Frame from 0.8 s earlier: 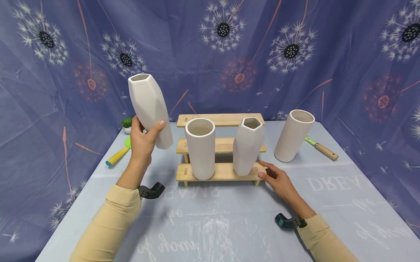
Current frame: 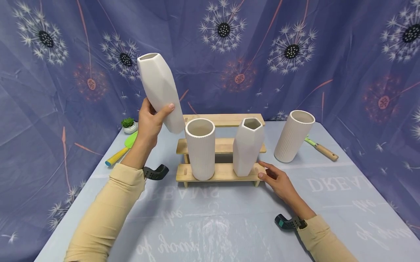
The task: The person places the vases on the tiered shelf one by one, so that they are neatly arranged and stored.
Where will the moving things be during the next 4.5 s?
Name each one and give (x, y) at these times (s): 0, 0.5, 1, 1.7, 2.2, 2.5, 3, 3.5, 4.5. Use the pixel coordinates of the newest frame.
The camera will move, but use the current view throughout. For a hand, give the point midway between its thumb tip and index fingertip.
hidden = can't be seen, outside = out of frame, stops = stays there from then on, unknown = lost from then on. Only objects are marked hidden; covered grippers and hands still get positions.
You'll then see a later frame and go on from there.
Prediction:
tall white faceted vase: (161, 92) (171, 86) (183, 84) (192, 85) (195, 88) (196, 88) (197, 87) stops
left hand: (165, 99) (176, 93) (185, 91) (194, 92) (196, 94) (197, 95) (198, 94) (199, 94) (188, 95)

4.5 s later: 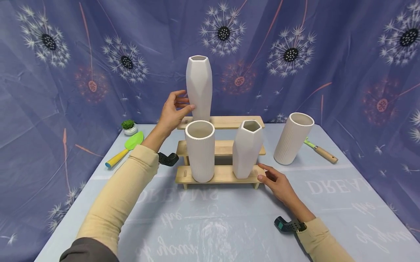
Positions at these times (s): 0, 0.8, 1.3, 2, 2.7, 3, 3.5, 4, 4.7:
left hand: (189, 97) (175, 115) (169, 130) (172, 153) (176, 167) (177, 169) (182, 171) (187, 172) (188, 172)

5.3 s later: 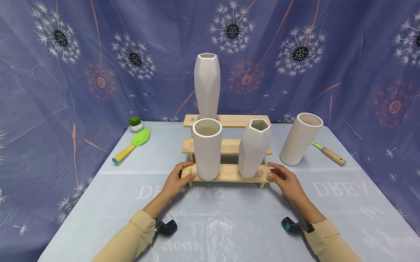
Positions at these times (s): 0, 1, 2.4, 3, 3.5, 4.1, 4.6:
right hand: (269, 170) (290, 166) (306, 155) (302, 149) stops

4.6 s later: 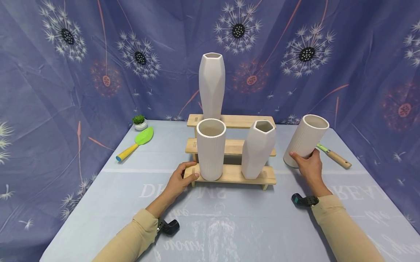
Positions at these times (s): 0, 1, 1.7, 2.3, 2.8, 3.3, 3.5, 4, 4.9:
white ribbed cylindrical vase: (305, 141) (313, 138) (314, 126) (313, 113) (305, 102) (290, 94) (285, 92) (274, 90) (265, 91)
right hand: (304, 150) (309, 148) (310, 138) (307, 125) (298, 114) (283, 107) (279, 105) (268, 103) (260, 102)

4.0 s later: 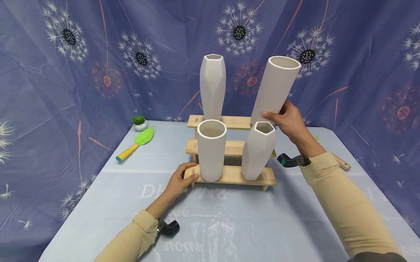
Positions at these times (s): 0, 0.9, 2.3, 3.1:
white ribbed cylindrical vase: (275, 92) (266, 92) (260, 92) (260, 93)
right hand: (268, 104) (261, 104) (258, 105) (276, 110)

